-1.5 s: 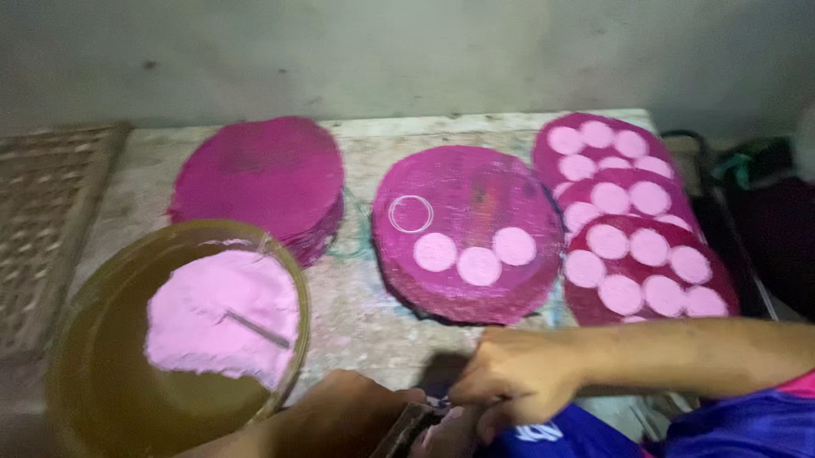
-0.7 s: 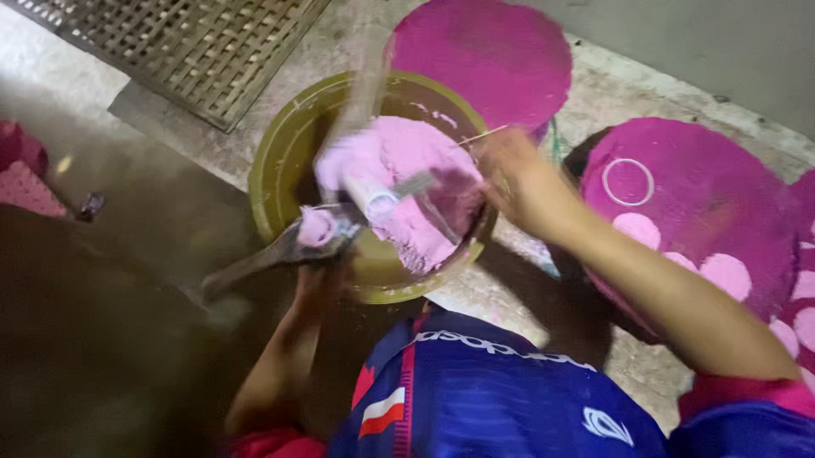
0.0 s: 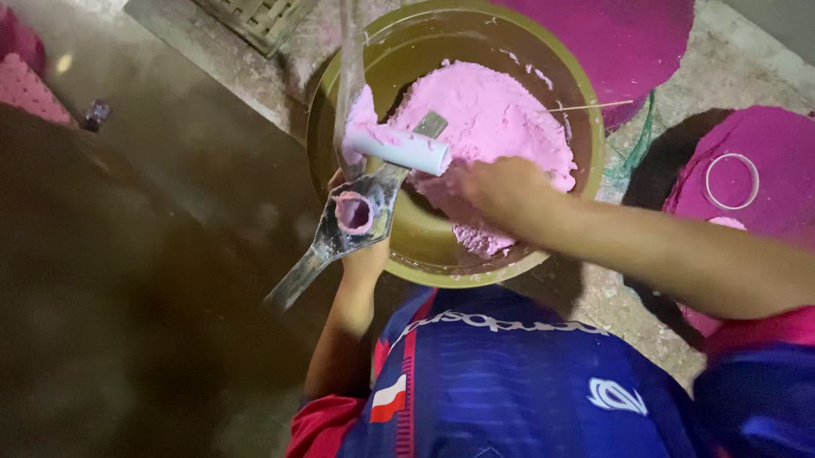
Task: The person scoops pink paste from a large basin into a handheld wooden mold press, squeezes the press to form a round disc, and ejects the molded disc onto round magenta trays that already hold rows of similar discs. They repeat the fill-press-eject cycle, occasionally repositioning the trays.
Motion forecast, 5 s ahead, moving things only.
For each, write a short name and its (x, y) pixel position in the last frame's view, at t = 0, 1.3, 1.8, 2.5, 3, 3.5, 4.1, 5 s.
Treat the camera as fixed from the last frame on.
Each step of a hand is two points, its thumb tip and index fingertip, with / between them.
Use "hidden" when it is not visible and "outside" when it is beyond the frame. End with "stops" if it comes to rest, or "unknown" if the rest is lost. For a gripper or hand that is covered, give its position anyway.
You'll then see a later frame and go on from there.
wooden mold press with brass barrel: (354, 216) (474, 207) (443, 146) (487, 193) (469, 188) (396, 155) (610, 323) outside
wooden plunger with white piston: (363, 131) (530, 147) (457, 54) (546, 128) (520, 123) (471, 43) (778, 445) outside
flat wooden spatula stick: hidden (654, 244) (528, 221) (610, 203) (590, 228) (534, 154) stops
round magenta tray with a few discs: (751, 204) (751, 204) (751, 204) (751, 204) (751, 204) (751, 204) (751, 204) (797, 252)
left hand: (386, 208)/(376, 195) (491, 217)/(491, 188) (469, 157)/(447, 100) (497, 183)/(502, 138) (479, 181)/(481, 139) (468, 185)/(465, 154) (633, 346)/(655, 317) (735, 189)/(722, 165)
right hand: (478, 185)/(470, 171) (621, 268)/(603, 234) (561, 232)/(546, 201) (567, 222)/(554, 198) (549, 222)/(550, 207) (617, 136)/(651, 11) (787, 445)/outside outside

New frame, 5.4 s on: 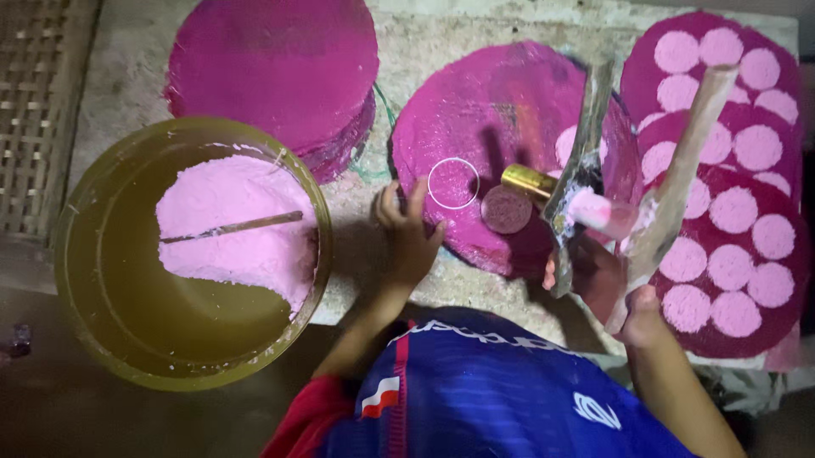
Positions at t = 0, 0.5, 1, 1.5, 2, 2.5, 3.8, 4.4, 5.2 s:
wooden mold press with brass barrel: (573, 197) (577, 210) (489, 230) (467, 185) (468, 181) (445, 186) (589, 158) (658, 176) (479, 199)
wooden plunger with white piston: (655, 223) (660, 241) (539, 198) (485, 151) (487, 153) (465, 160) (649, 168) (710, 195) (508, 174)
white plastic ring: (453, 182) (461, 192) (456, 192) (451, 193) (451, 193) hidden (456, 181) (438, 168) (438, 168)
left hand: (446, 219)/(425, 180) (467, 228)/(471, 197) (418, 147)/(443, 111) (381, 103)/(387, 93) (392, 99)/(398, 97) (370, 94)/(381, 93) (463, 221)/(458, 142) (427, 185)/(417, 148) (383, 92)/(431, 88)
right hand: (654, 292)/(560, 240) (645, 303)/(573, 244) (587, 227)/(549, 252) (521, 171)/(539, 218) (515, 173)/(537, 214) (495, 182)/(511, 217) (650, 228)/(594, 196) (704, 252)/(651, 207) (545, 185)/(526, 226)

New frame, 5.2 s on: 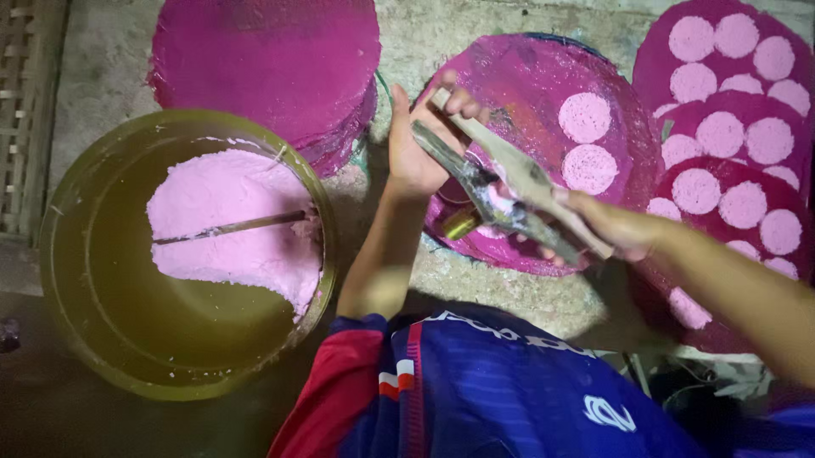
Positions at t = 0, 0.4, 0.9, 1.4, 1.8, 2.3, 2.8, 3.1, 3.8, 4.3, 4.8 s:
wooden mold press with brass barrel: (490, 201) (453, 175) (465, 158) (470, 166) (464, 158) (518, 131) (675, 189) (678, 209) (413, 431) (265, 379) (214, 294)
wooden plunger with white piston: (522, 176) (472, 147) (484, 134) (485, 137) (477, 132) (554, 117) (710, 194) (715, 211) (466, 437) outside (145, 267)
white plastic ring: (452, 184) (452, 184) (452, 184) (452, 184) (452, 184) (456, 181) (454, 124) (457, 121) (449, 112) stops
left hand: (391, 87)/(443, 84) (338, 76)/(375, 97) (363, 58)/(389, 83) (369, 74)/(391, 92) (359, 64)/(383, 84) (453, 200)/(445, 136) (461, 157)/(455, 74) (447, 141)/(455, 132) (496, 438)/(531, 401) (277, 400)/(295, 379) (246, 310)/(259, 293)
right hand: (559, 186)/(537, 227) (506, 164)/(523, 196) (513, 152)/(522, 156) (512, 152)/(527, 173) (505, 149)/(518, 157) (593, 174)/(552, 178) (721, 248)/(648, 231) (716, 271)/(652, 240) (516, 399)/(512, 351) (428, 453)/(450, 401) (221, 241)/(148, 231)

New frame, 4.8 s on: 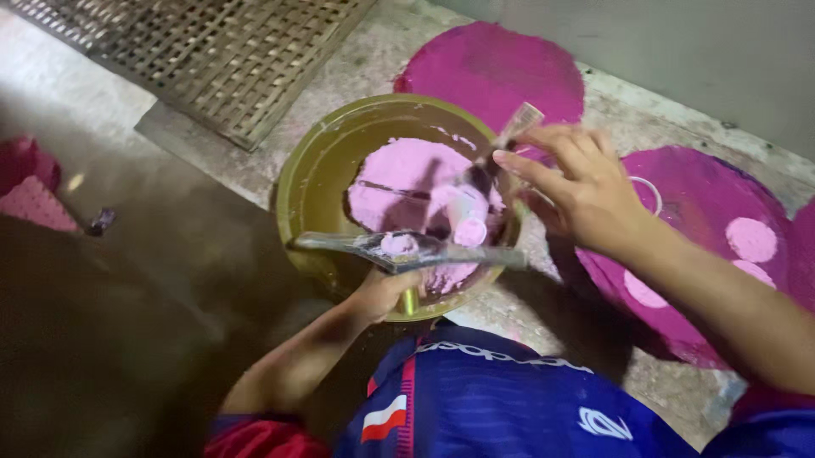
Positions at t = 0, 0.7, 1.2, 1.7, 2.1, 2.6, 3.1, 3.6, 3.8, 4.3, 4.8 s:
wooden mold press with brass barrel: (401, 252) (314, 260) (318, 257) (350, 253) (354, 240) (404, 220) (389, 229) (394, 221) (422, 227) (379, 203) (375, 216)
wooden plunger with white piston: (469, 191) (346, 175) (356, 174) (412, 169) (389, 153) (429, 130) (468, 165) (449, 150) (453, 157) (405, 123) (412, 123)
flat wooden spatula stick: (395, 191) (427, 200) (446, 179) (484, 178) (467, 181) (476, 206) (524, 210) (530, 181) (526, 191) (497, 165) (482, 173)
left hand: (421, 276)/(432, 269) (343, 273)/(342, 263) (330, 262)/(343, 259) (369, 280)/(370, 265) (375, 256)/(386, 237) (423, 246)/(428, 234) (406, 262)/(414, 238) (419, 232)/(420, 205) (440, 216)/(424, 179) (412, 217)/(410, 194) (408, 244)/(409, 230)
right hand: (530, 197)/(508, 165) (447, 204)/(445, 184) (489, 189)/(487, 194) (539, 198)/(528, 180) (515, 213)/(484, 173) (501, 226)/(492, 202) (549, 232)/(528, 203) (586, 221)/(564, 204) (562, 220)/(543, 209) (550, 206)/(536, 168) (534, 209)/(512, 172)

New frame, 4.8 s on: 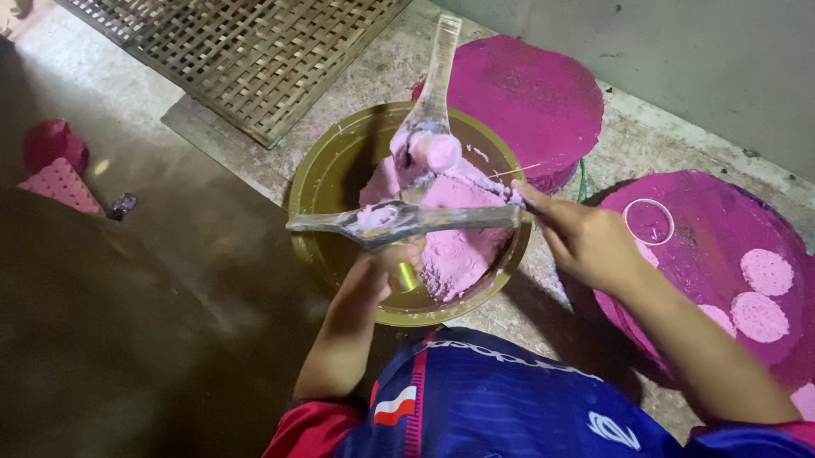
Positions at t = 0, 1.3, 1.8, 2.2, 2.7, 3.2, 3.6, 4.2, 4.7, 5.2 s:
wooden mold press with brass barrel: (385, 223) (402, 222) (383, 226) (398, 232) (376, 221) (371, 204) (324, 203) (311, 221) (313, 220) (389, 253)
wooden plunger with white piston: (427, 134) (417, 127) (415, 147) (440, 163) (401, 158) (381, 133) (336, 136) (309, 160) (318, 160) (451, 185)
flat wooden spatula stick: (494, 187) (477, 177) (527, 173) (476, 224) (441, 240) (433, 247) (428, 245) (445, 261) (458, 273) (477, 218)
left hand: (414, 253)/(417, 239) (427, 247)/(429, 222) (407, 233)/(403, 199) (400, 201)/(407, 186) (385, 200)/(365, 166) (389, 205)/(364, 163) (352, 197)/(305, 159) (334, 207)/(307, 186) (336, 211)/(311, 186) (415, 243)/(410, 200)
right hand: (544, 227)/(524, 189) (507, 222)/(501, 199) (561, 213)/(545, 187) (520, 243)/(495, 213) (507, 275)/(475, 236) (465, 265)/(448, 239) (468, 270)/(447, 245) (392, 248)/(397, 245) (478, 280)/(461, 274) (518, 227)/(513, 217)

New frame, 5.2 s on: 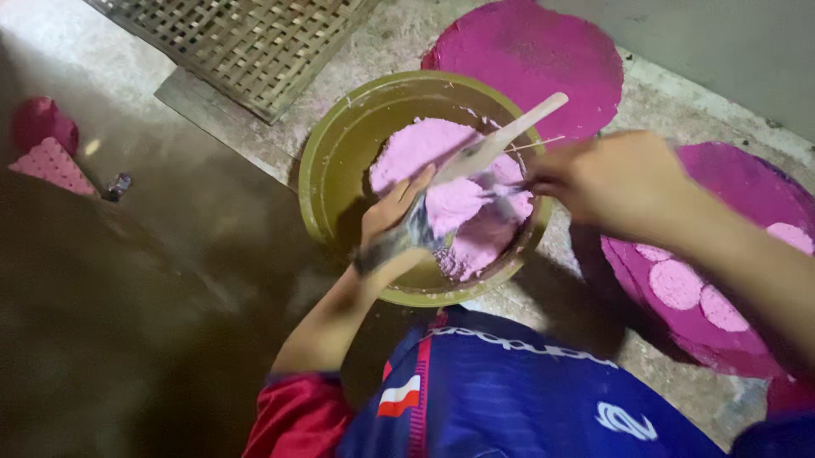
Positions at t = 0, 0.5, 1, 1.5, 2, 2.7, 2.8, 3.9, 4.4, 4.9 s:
wooden mold press with brass barrel: (410, 229) (402, 216) (398, 204) (418, 208) (400, 196) (401, 168) (388, 163) (315, 188) (510, 253) (619, 316)
wooden plunger with white piston: (474, 158) (449, 149) (454, 133) (471, 149) (446, 128) (398, 62) (398, 75) (319, 103) (635, 193) (725, 337)
flat wooden spatula stick: (503, 191) (487, 202) (504, 198) (505, 219) (499, 206) (464, 189) (456, 200) (473, 207) (511, 216) (574, 230)
left hand: (436, 218)/(431, 174) (430, 210)/(429, 179) (429, 198)/(428, 170) (440, 200)/(443, 186) (427, 179)/(427, 162) (415, 164)/(389, 113) (410, 164)/(364, 109) (347, 211)/(343, 184) (529, 287)/(546, 246) (658, 361)/(675, 322)
right hand: (548, 200)/(541, 189) (554, 224)/(521, 192) (597, 222)/(571, 197) (569, 245)/(540, 211) (540, 224)/(534, 206) (480, 201)/(466, 169) (479, 222)/(464, 194) (499, 211)/(480, 191) (675, 194)/(636, 119) (711, 363)/(751, 316)

